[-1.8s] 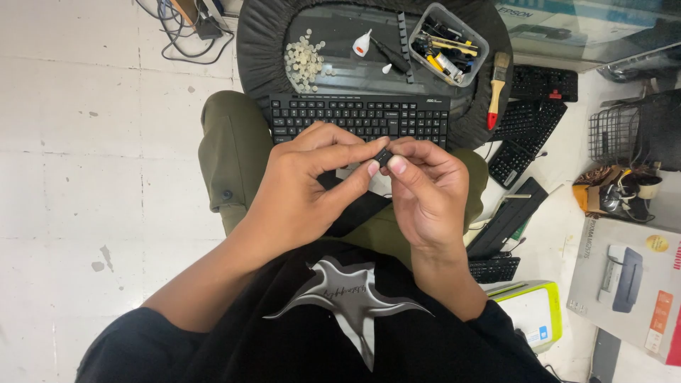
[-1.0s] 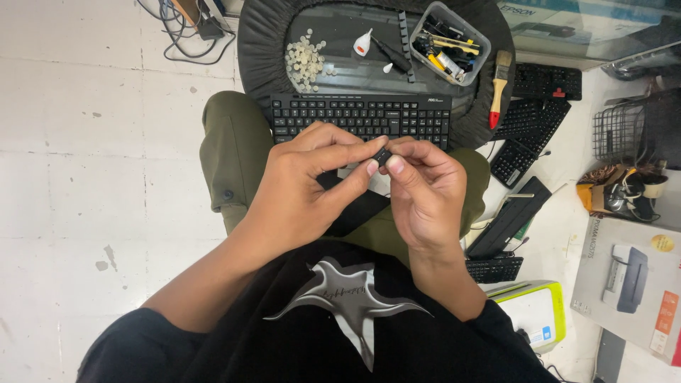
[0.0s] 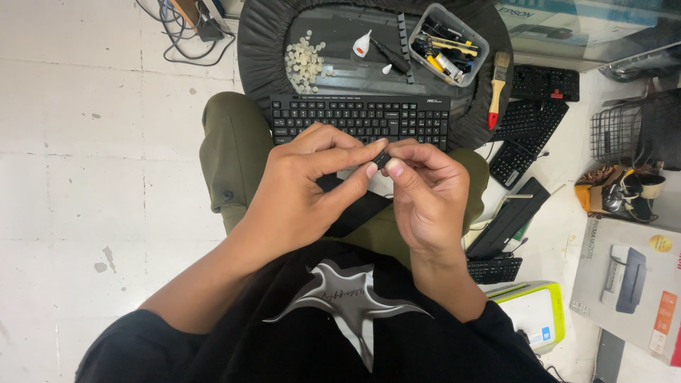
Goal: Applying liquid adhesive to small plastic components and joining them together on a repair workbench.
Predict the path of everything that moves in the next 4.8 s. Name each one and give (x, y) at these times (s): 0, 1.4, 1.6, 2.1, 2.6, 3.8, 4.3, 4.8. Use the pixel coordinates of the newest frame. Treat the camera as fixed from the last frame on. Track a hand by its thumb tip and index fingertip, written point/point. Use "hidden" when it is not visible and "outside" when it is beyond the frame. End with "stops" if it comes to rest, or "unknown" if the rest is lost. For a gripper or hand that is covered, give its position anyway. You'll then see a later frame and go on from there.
black keycap: (381, 160) (392, 165) (391, 168) (390, 169) (386, 165) (390, 171) stops
left hand: (373, 168)/(386, 145) (382, 175)/(396, 149) (382, 176)/(395, 150) (381, 180)/(395, 151) (377, 176)/(389, 150) (382, 181)/(393, 155) stops
right hand: (391, 165)/(395, 154) (406, 169)/(408, 163) (404, 170)/(406, 166) (403, 171)/(406, 167) (399, 173)/(399, 162) (412, 174)/(405, 165) (405, 177)/(408, 168) (402, 176)/(407, 173)

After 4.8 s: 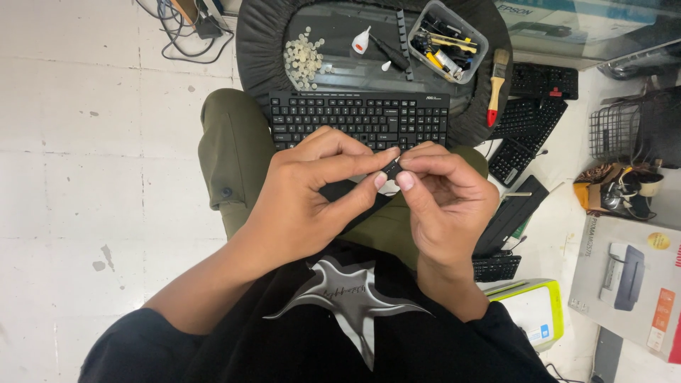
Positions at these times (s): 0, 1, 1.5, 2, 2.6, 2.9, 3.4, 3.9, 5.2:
black keycap: (392, 169) (398, 163) (407, 188) (405, 182) (397, 176) (397, 180) (392, 181) (296, 133) (336, 144)
left hand: (382, 179)/(397, 152) (387, 175)/(400, 145) (394, 191)/(411, 168) (395, 188)/(409, 165) (396, 192)/(401, 158) (399, 194)/(400, 168) (396, 195)/(396, 169) (299, 142)/(296, 124) (339, 154)/(337, 131)
right hand: (401, 172)/(406, 168) (398, 184)/(419, 158) (404, 193)/(424, 183) (414, 192)/(421, 182) (408, 187)/(416, 178) (408, 189)/(416, 183) (404, 188)/(409, 181) (461, 149)/(458, 146) (390, 149)/(394, 142)

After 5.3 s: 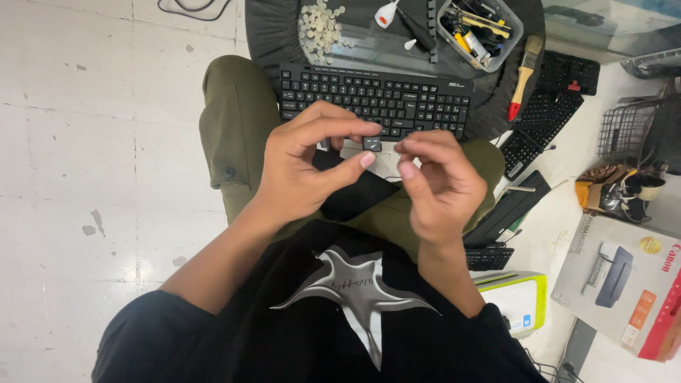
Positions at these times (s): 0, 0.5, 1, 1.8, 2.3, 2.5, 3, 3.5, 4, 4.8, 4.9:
black keycap: (371, 144) (378, 155) (364, 176) (376, 184) (377, 167) (370, 166) (354, 161) (375, 172) (384, 183) (388, 193) (388, 194)
white glue bottle: (385, 15) (385, 15) (385, 15) (385, 15) (385, 15) (385, 15) (385, 11) (468, 77) (490, 177) (439, 203) (441, 204)
left hand: (373, 153)/(374, 130) (381, 166)/(375, 141) (369, 194)/(369, 161) (372, 204)/(386, 168) (377, 186)/(385, 155) (371, 184)/(379, 155) (343, 170)/(366, 152) (357, 176)/(391, 158) (367, 191)/(398, 170) (371, 204)/(406, 176) (371, 204)/(406, 175)
right hand: (402, 160)/(406, 146) (388, 171)/(388, 160) (433, 162)/(429, 148) (421, 73)/(446, 61) (407, 60)/(427, 44) (400, 46)/(420, 30) (386, 14)/(392, 3) (480, 87)/(503, 56) (524, 167)/(562, 121) (484, 181)/(543, 134) (486, 183)/(546, 137)

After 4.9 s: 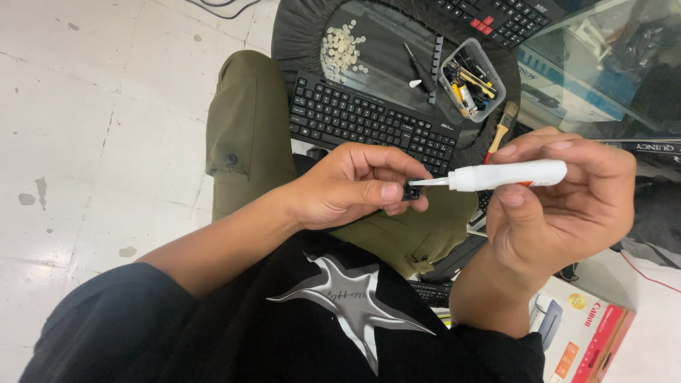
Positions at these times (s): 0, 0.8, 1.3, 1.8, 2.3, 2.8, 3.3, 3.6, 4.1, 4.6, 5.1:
black keycap: (411, 190) (412, 191) (412, 191) (416, 190) (422, 177) (431, 171) (435, 166) (440, 165) (443, 168) (448, 163) (434, 144)
white glue bottle: (507, 176) (511, 179) (518, 183) (540, 186) (571, 158) (582, 147) (580, 144) (571, 142) (565, 139) (550, 138) (525, 130)
left hand: (397, 195)/(427, 178) (399, 195)/(427, 180) (398, 195)/(429, 181) (400, 196)/(433, 180) (406, 181)/(439, 167) (414, 178)/(449, 163) (417, 175)/(454, 157) (422, 172)/(457, 156) (426, 174)/(462, 150) (430, 169)/(465, 148) (420, 147)/(450, 136)
right hand: (511, 184)/(558, 157) (515, 189)/(565, 161) (521, 194)/(574, 162) (547, 190)/(585, 158) (594, 166)/(604, 147) (589, 160)/(602, 147) (584, 153)/(597, 142) (574, 148)/(592, 134) (564, 144)/(584, 127) (548, 142)/(568, 129) (520, 132)/(533, 127)

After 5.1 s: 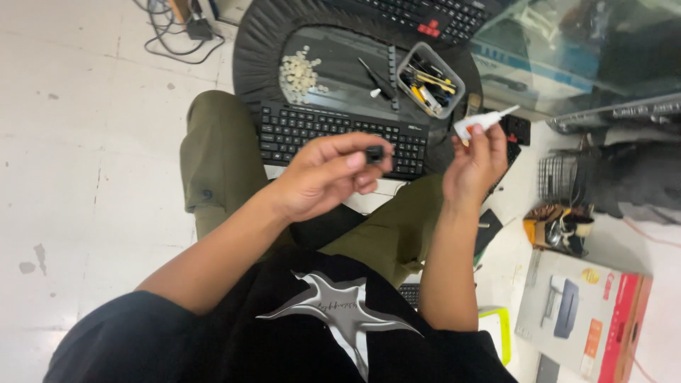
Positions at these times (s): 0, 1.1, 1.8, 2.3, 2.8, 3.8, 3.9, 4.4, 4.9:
black keycap: (375, 154) (301, 123) (296, 126) (296, 129) (297, 127) (298, 126) (301, 127) (305, 122) (294, 128)
white glue bottle: (477, 124) (412, 105) (412, 105) (413, 106) (410, 104) (404, 101) (405, 101) (400, 92) (337, 54)
small white glue cap: (375, 93) (375, 93) (437, 106) (430, 101) (423, 100) (414, 96) (415, 97) (415, 85) (346, 45)
left hand: (361, 160)/(389, 145) (292, 126)/(308, 118) (288, 130)/(303, 121) (288, 133)/(303, 125) (290, 131)/(304, 122) (290, 131)/(304, 122) (292, 132)/(305, 124) (298, 123)/(319, 120) (284, 129)/(311, 124)
right hand: (474, 127)/(486, 120) (379, 106)/(387, 96) (434, 109)/(443, 99) (429, 105)/(440, 95) (421, 104)/(428, 93) (414, 99)/(419, 87) (413, 100)/(416, 90) (411, 88)/(418, 75) (344, 49)/(346, 41)

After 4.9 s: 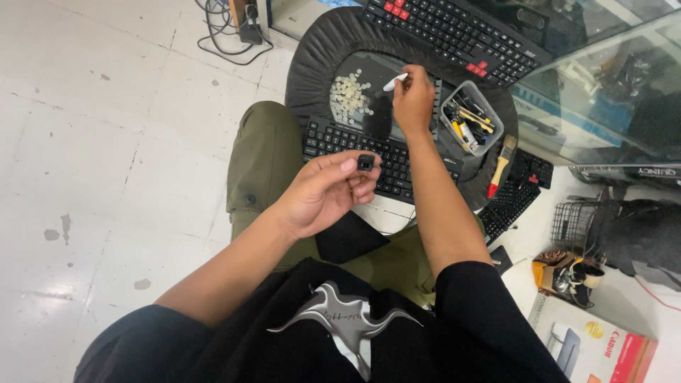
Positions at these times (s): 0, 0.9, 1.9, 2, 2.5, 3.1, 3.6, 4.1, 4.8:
black keycap: (365, 163) (431, 234) (436, 237) (437, 237) (441, 227) (441, 226) (463, 222) (466, 200) (438, 209)
white glue bottle: (393, 84) (404, 99) stops
small white glue cap: (403, 77) (415, 93) stops
left hand: (357, 164)/(380, 161) (430, 245)/(436, 217) (422, 239)/(440, 205) (424, 240)/(440, 205) (427, 238)/(441, 204) (430, 235)/(442, 206) (419, 216)/(429, 190) (418, 212)/(423, 185) (430, 226)/(433, 192)
right hand: (398, 79)/(402, 72) (446, 250)/(458, 211) (441, 249)/(444, 226) (441, 244)/(444, 227) (447, 232)/(443, 225) (445, 231)/(444, 222) (463, 226)/(463, 210) (459, 199)/(469, 197) (445, 215)/(438, 209)

